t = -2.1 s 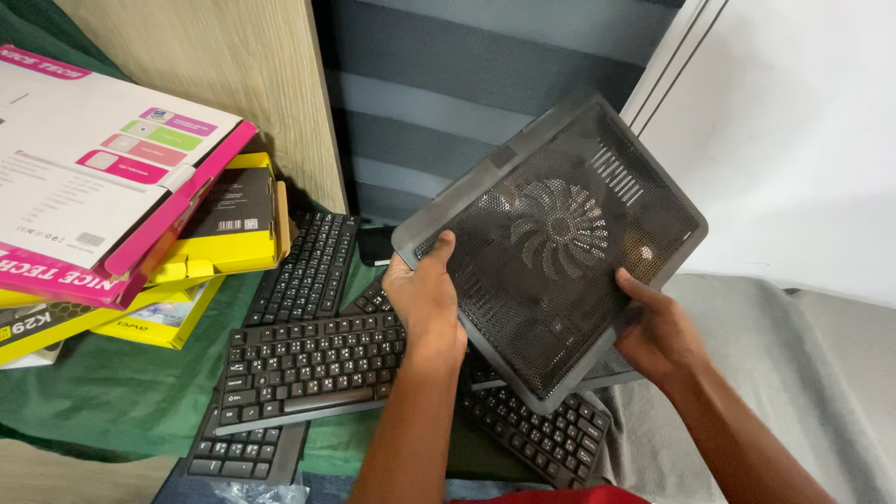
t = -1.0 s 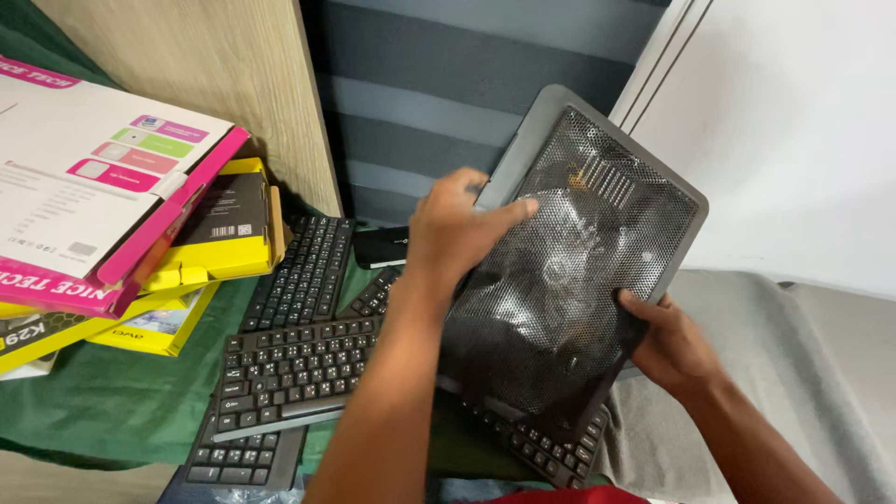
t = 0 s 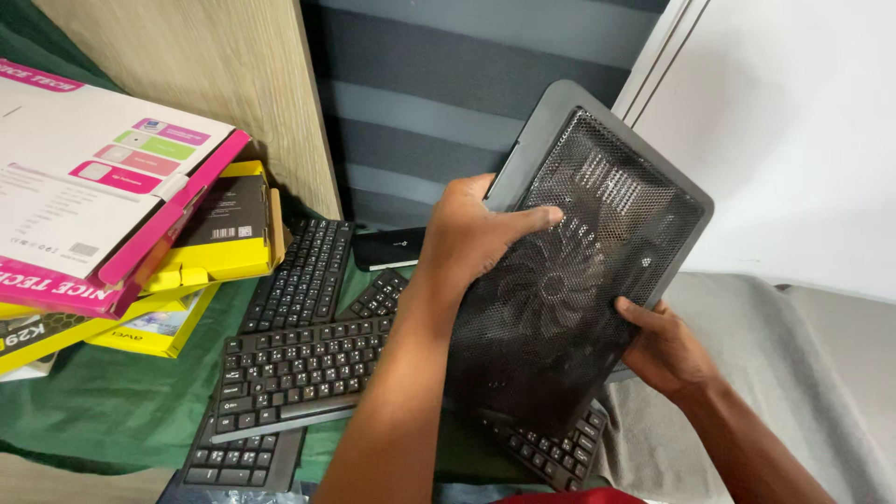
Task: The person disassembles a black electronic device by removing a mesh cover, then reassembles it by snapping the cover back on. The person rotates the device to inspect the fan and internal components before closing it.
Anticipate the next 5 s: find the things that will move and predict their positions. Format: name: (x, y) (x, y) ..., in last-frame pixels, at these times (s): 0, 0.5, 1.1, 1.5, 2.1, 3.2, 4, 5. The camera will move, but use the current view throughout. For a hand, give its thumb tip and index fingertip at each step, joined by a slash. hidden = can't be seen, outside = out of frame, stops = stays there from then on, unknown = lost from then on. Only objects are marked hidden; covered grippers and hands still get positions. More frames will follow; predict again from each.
black laptop cooling pad with fan and USB cable: (556, 277) (555, 273) (550, 279) (559, 260) (561, 268) (526, 253) (559, 208) (546, 250)
left hand: (556, 216)/(537, 205) (545, 208)/(529, 211) (522, 208)/(506, 220) (490, 243)/(430, 224) (426, 242)/(431, 231) (435, 240)/(440, 241) (463, 197)/(430, 199) (487, 246)/(476, 237)
right hand: (619, 299)/(600, 287) (623, 297)/(605, 280) (629, 271)/(608, 264) (636, 245)/(625, 242) (642, 262)/(632, 265) (602, 306)/(587, 244) (655, 238)/(646, 226) (680, 212)/(657, 216)

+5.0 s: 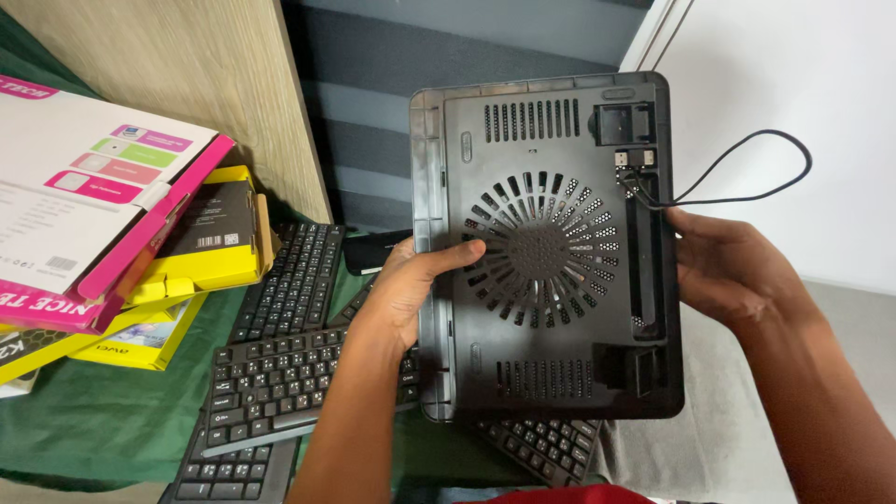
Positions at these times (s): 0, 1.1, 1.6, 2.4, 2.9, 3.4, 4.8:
black laptop cooling pad with fan and USB cable: (542, 251) (551, 253) (555, 252) (578, 226) (603, 201) (605, 198) (582, 233)
left hand: (481, 248)/(470, 239) (490, 247)/(481, 239) (489, 243)/(481, 235) (524, 215)/(530, 201) (514, 184)/(532, 168) (508, 180)/(511, 161) (502, 218)/(504, 201)
right hand: (676, 210)/(653, 214) (689, 201)/(666, 208) (702, 195)/(674, 205) (658, 249)/(636, 228) (686, 229)/(657, 210) (686, 214)/(661, 194) (663, 242)/(651, 223)

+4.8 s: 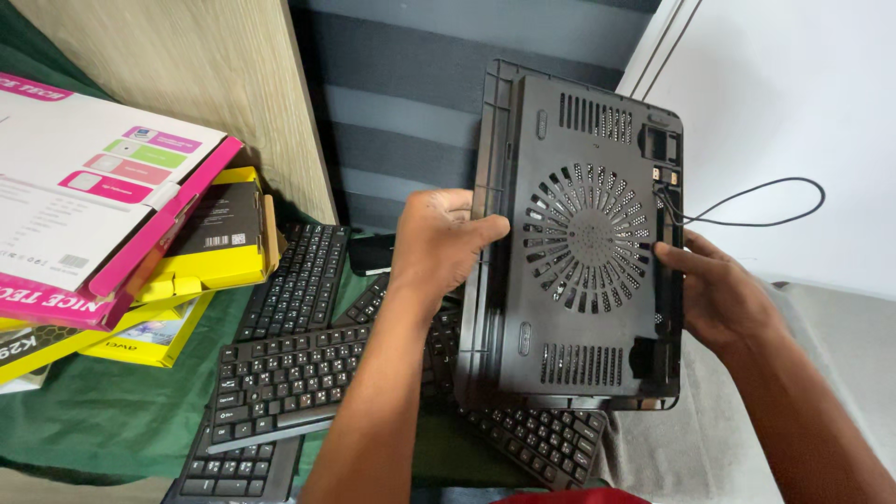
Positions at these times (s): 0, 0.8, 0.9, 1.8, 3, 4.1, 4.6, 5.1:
black laptop cooling pad with fan and USB cable: (582, 238) (600, 222) (603, 214) (604, 211) (606, 217) (610, 232) (616, 226) (633, 213)
left hand: (503, 223)/(505, 206) (516, 200)/(520, 201) (509, 187)/(524, 195) (526, 275)/(503, 229) (512, 259)/(515, 244) (512, 253)/(520, 261) (501, 248)/(517, 264) (556, 238)/(543, 232)
right hand: (664, 248)/(652, 229) (683, 236)/(667, 215) (687, 232)/(669, 213) (690, 231)/(674, 217) (690, 227)/(674, 216) (685, 250)/(667, 263) (691, 244)/(673, 257) (709, 238)/(696, 255)

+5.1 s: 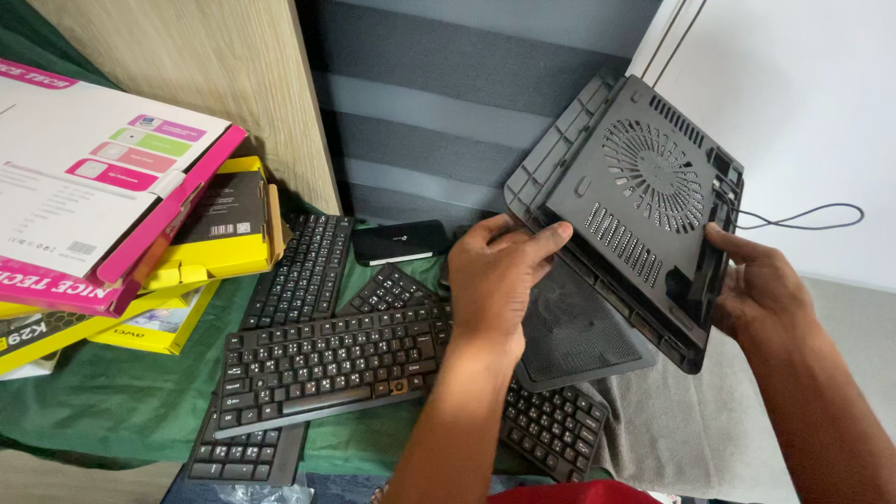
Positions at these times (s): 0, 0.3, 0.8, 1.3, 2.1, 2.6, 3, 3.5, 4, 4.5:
left hand: (563, 225)/(550, 220) (534, 236)/(525, 238) (515, 255)/(511, 252) (495, 227)/(467, 235) (495, 234)/(487, 235) (500, 228)/(480, 223) (560, 239)/(548, 235) (564, 243)/(547, 255) (553, 251)/(510, 255) (554, 254)/(512, 250)
right hand: (717, 228)/(703, 246) (710, 222)/(693, 223) (727, 284)/(677, 268) (689, 278)/(668, 267) (674, 276)/(653, 267) (684, 273)/(655, 264) (690, 258)/(667, 248) (674, 259)/(656, 250) (673, 256)/(665, 258) (676, 261)/(666, 259)

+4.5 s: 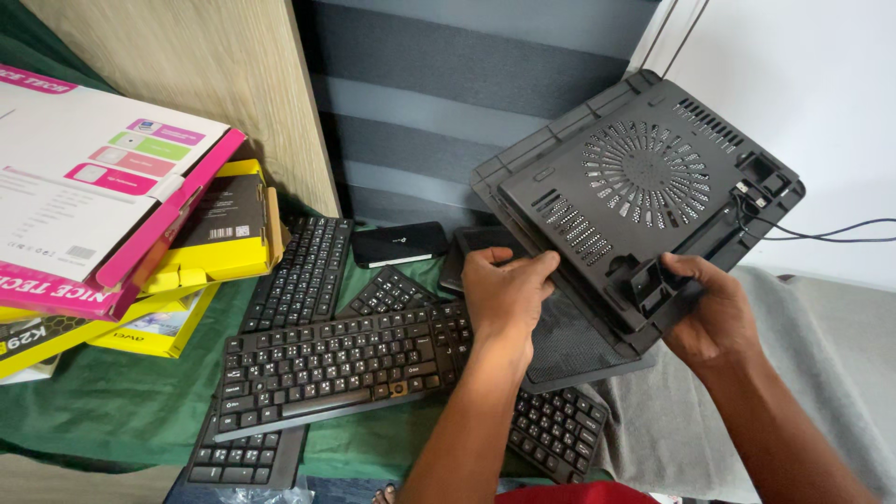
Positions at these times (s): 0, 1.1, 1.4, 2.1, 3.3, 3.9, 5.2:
black laptop cooling pad with fan and USB cable: (644, 195) (660, 180) (666, 173) (661, 183) (647, 185) (621, 190) (585, 180)
left hand: (553, 254)/(511, 250) (620, 267)/(577, 264) (616, 267)/(581, 270) (592, 259)/(577, 256) (598, 242)/(587, 230) (590, 261)/(570, 243) (528, 264)/(518, 230)
right hand: (673, 261)/(663, 259) (681, 243)/(663, 243) (682, 236)/(669, 232) (642, 262)/(626, 253) (652, 269)/(630, 262) (644, 311)/(634, 294) (670, 281)/(657, 278)

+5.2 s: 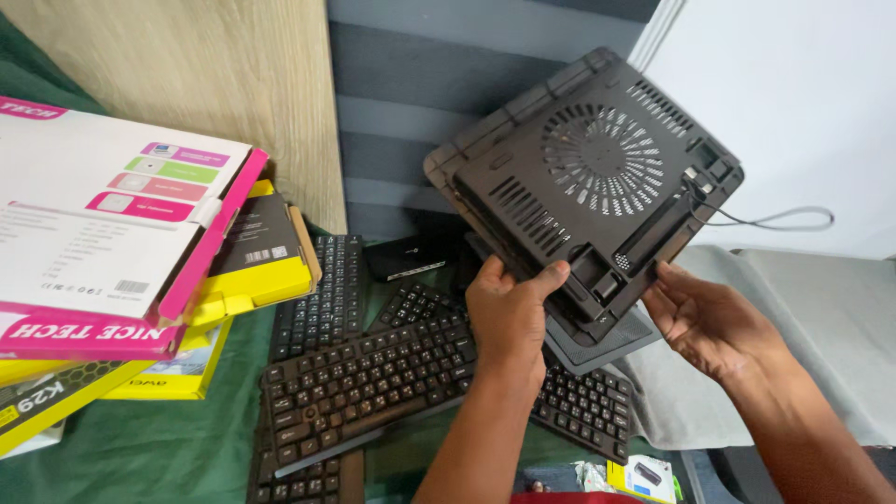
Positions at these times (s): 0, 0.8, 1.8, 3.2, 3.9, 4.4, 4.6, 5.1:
black laptop cooling pad with fan and USB cable: (595, 182) (595, 189) (588, 195) (581, 215) (572, 216) (571, 226) (565, 224) (560, 229)
left hand: (565, 265)/(547, 234) (563, 269)/(544, 242) (536, 294)/(516, 267) (541, 307)/(524, 282) (527, 306)/(510, 286) (490, 312)/(472, 282) (476, 302)/(462, 269) (471, 295)/(457, 267)
right hand: (670, 267)/(659, 266) (665, 272)/(645, 273) (723, 216)/(693, 218) (710, 216)/(699, 223) (708, 218)/(701, 225) (720, 213)/(689, 210) (716, 234)/(689, 227) (701, 232)/(683, 248)

